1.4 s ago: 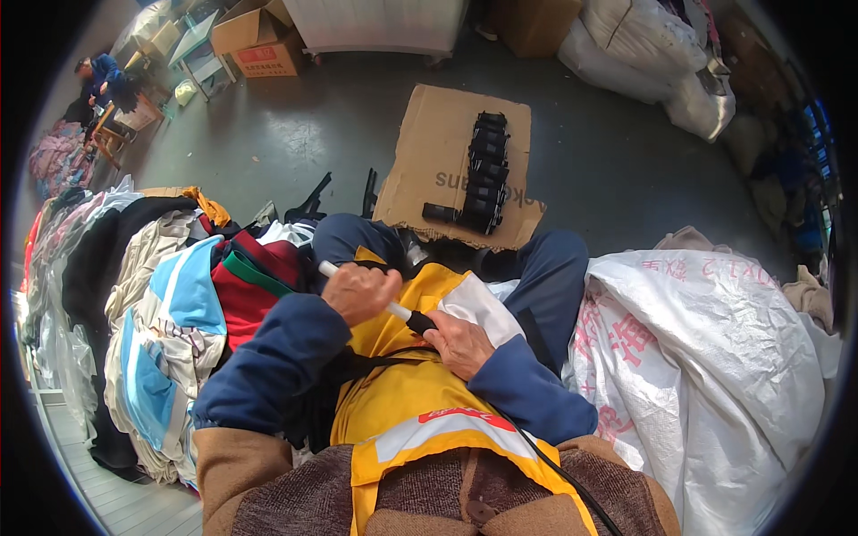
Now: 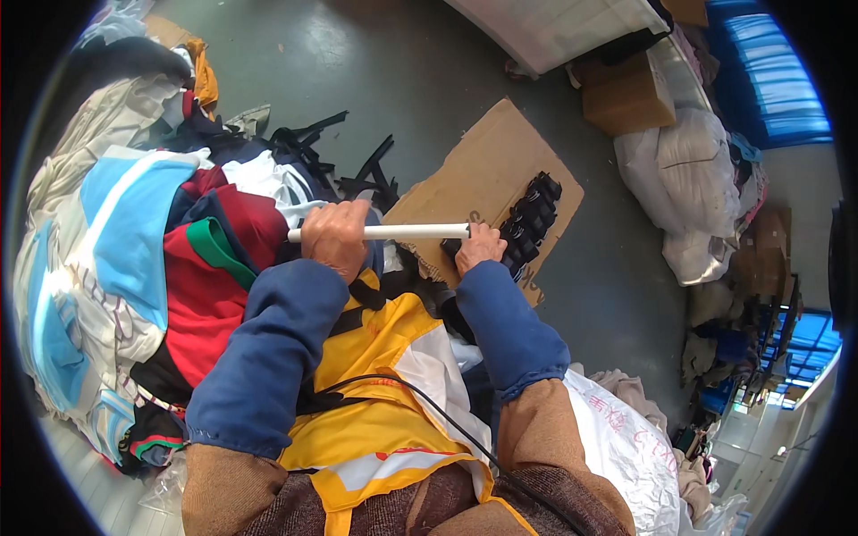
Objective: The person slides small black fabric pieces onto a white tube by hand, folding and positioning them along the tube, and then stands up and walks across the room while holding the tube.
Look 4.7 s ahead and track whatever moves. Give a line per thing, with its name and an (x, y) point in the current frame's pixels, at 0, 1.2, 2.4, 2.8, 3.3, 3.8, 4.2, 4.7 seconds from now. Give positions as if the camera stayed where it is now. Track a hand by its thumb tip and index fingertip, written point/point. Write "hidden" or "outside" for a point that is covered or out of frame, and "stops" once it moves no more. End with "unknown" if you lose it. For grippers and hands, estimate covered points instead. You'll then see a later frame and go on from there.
white tube: (383, 233) (380, 221) (114, 230) outside outside outside hidden hidden
left hand: (356, 218)/(361, 211) (362, 205)/(373, 196) (106, 249)/(103, 257) outside/(166, 7) (128, 52)/(119, 67) outside unknown
right hand: (470, 242)/(470, 232) (554, 335)/(550, 327) (687, 154)/(685, 151) (550, 237)/(555, 241) outside outside outside unknown

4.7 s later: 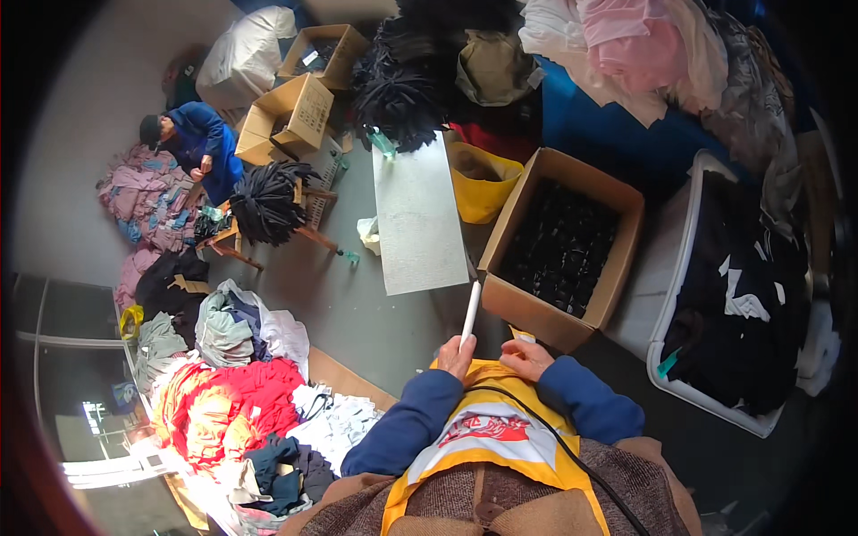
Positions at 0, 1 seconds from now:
white tube: (469, 319) (479, 285)
left hand: (472, 337)/(470, 347) (426, 188)/(429, 181)
right hand: (502, 360)/(504, 347) (472, 287)/(476, 288)

